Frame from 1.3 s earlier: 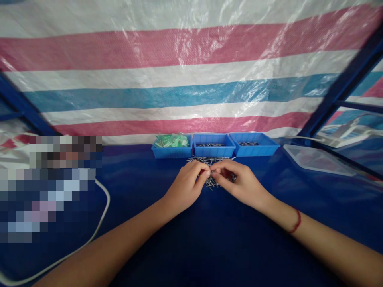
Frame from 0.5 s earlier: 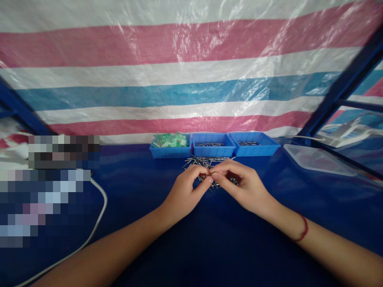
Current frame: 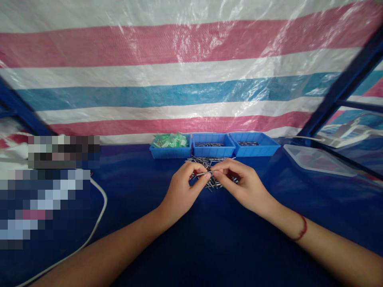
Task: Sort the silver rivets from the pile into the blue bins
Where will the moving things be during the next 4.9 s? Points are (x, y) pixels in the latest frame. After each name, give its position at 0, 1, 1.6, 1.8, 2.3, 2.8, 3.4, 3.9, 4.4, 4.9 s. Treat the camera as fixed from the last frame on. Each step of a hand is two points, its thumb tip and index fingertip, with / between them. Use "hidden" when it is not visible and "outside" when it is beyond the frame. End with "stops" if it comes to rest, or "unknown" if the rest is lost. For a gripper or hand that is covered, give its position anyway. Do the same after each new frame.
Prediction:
silver rivet: (206, 172) (253, 143) hidden hidden hidden hidden hidden hidden hidden hidden
left hand: (208, 175)/(207, 176) (199, 174)/(206, 173) (203, 181)/(208, 178) (204, 181)/(206, 180) (207, 185)/(208, 187) (207, 183)/(207, 186) (207, 179)/(210, 177) (209, 178)/(210, 177) (207, 176)/(207, 176) (208, 176)/(205, 173)
right hand: (215, 173)/(210, 172) (255, 140)/(252, 143) (220, 168)/(215, 170) (219, 168)/(214, 170) (219, 170)/(214, 171) (220, 171)/(214, 171) (220, 172)/(214, 172) (213, 175)/(212, 176) (214, 176)/(214, 177) (213, 175)/(211, 179)

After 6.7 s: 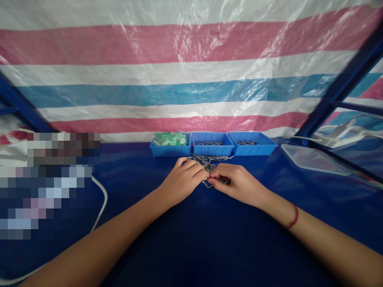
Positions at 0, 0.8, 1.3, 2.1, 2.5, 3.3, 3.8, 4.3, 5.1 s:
silver rivet: (209, 177) (210, 169) (208, 172) (214, 170) (250, 142) hidden hidden hidden hidden
silver rivet: hidden hidden hidden hidden hidden (210, 175) (209, 174) (209, 173) (231, 145)
left hand: (206, 178)/(205, 178) (206, 171)/(207, 169) (207, 172)/(207, 172) (206, 172)/(208, 173) (202, 173)/(207, 172) (206, 176)/(208, 178) (207, 173)/(208, 173) (207, 173)/(207, 173) (208, 175)/(211, 166)
right hand: (211, 181)/(213, 185) (210, 172)/(210, 178) (208, 176)/(209, 182) (217, 171)/(222, 182) (254, 133)/(251, 143) (211, 180)/(212, 184) (210, 179)/(209, 185) (211, 178)/(209, 181) (233, 146)/(233, 151)

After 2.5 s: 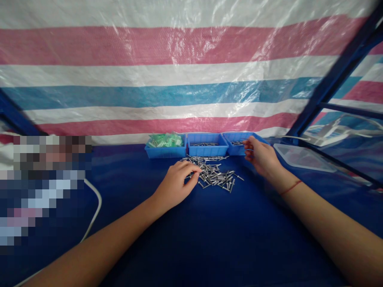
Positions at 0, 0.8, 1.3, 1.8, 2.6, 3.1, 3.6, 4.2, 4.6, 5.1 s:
silver rivet: hidden (205, 175) (204, 175) (204, 173) (225, 145) (235, 142) hidden hidden hidden hidden
silver rivet: hidden hidden hidden hidden hidden hidden (209, 186) (204, 171) stops
left hand: (197, 174)/(202, 173) (201, 177)/(203, 179) (202, 174)/(203, 174) (201, 174)/(202, 173) (202, 176)/(206, 166) (205, 187)/(207, 187) (205, 184)/(204, 186) (205, 176)/(203, 172) (201, 173)/(201, 174) (200, 172)/(201, 172)
right hand: (247, 134)/(245, 143) (206, 180)/(207, 184) (205, 180)/(204, 185) (206, 179)/(204, 182) (227, 147)/(227, 151) (238, 142)/(237, 142) (215, 163)/(214, 168) (207, 175)/(203, 179) (205, 177)/(203, 181) (207, 174)/(206, 177)

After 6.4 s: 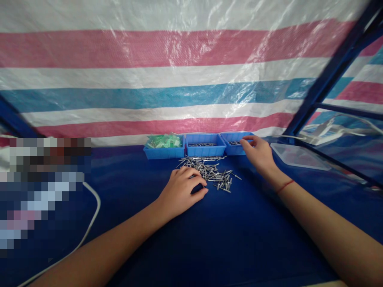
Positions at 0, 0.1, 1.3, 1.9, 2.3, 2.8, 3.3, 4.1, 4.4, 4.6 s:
silver rivet: hidden hidden (203, 171) (203, 171) (199, 169) (218, 143) (235, 144) hidden hidden hidden
left hand: (206, 190)/(206, 187) (205, 189)/(205, 188) (201, 174)/(204, 173) (203, 176)/(203, 179) (199, 173)/(200, 172) (202, 176)/(202, 173) (210, 194)/(215, 192) (197, 179)/(200, 178) (196, 172)/(200, 171) (199, 173)/(200, 169)
right hand: (241, 141)/(241, 139) (238, 142)/(237, 140) (204, 174)/(205, 175) (204, 173)/(205, 172) (204, 172)/(204, 172) (219, 150)/(218, 153) (241, 141)/(236, 145) (219, 153)/(217, 161) (207, 174)/(205, 173) (206, 176)/(206, 179)

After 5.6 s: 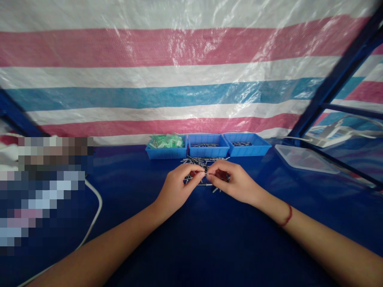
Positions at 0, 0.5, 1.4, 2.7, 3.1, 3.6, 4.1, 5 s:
silver rivet: hidden hidden (206, 179) (206, 170) (209, 169) (247, 142) hidden hidden
silver rivet: hidden hidden hidden hidden hidden hidden (211, 186) (206, 171)
left hand: (202, 174)/(204, 173) (203, 174)/(205, 168) (202, 179)/(203, 181) (201, 173)/(203, 173) (203, 174)/(205, 172) (217, 201)/(222, 196) (208, 188)/(207, 189) (200, 176)/(207, 176)
right hand: (208, 177)/(208, 179) (214, 167)/(215, 174) (210, 177)/(208, 177) (211, 173)/(208, 175) (216, 174)/(210, 174) (249, 139)/(249, 135) (226, 154)/(222, 152) (209, 172)/(209, 173)

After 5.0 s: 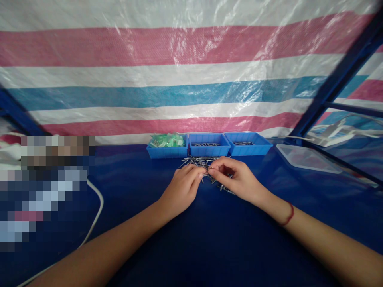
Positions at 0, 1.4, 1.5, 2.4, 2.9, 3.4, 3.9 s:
silver rivet: (207, 170) (232, 140) (242, 139) hidden hidden hidden hidden
silver rivet: hidden hidden hidden (211, 186) (207, 168) (207, 168) (202, 171)
left hand: (201, 175)/(208, 175) (209, 181)/(214, 169) (212, 188)/(220, 181) (207, 187)/(204, 189) (199, 170)/(205, 169) (202, 172)/(207, 169) (203, 173)/(204, 174)
right hand: (210, 171)/(210, 172) (231, 147)/(231, 151) (238, 143)/(238, 148) (230, 148)/(225, 157) (209, 172)/(209, 172) (210, 170)/(209, 170) (211, 171)/(208, 174)

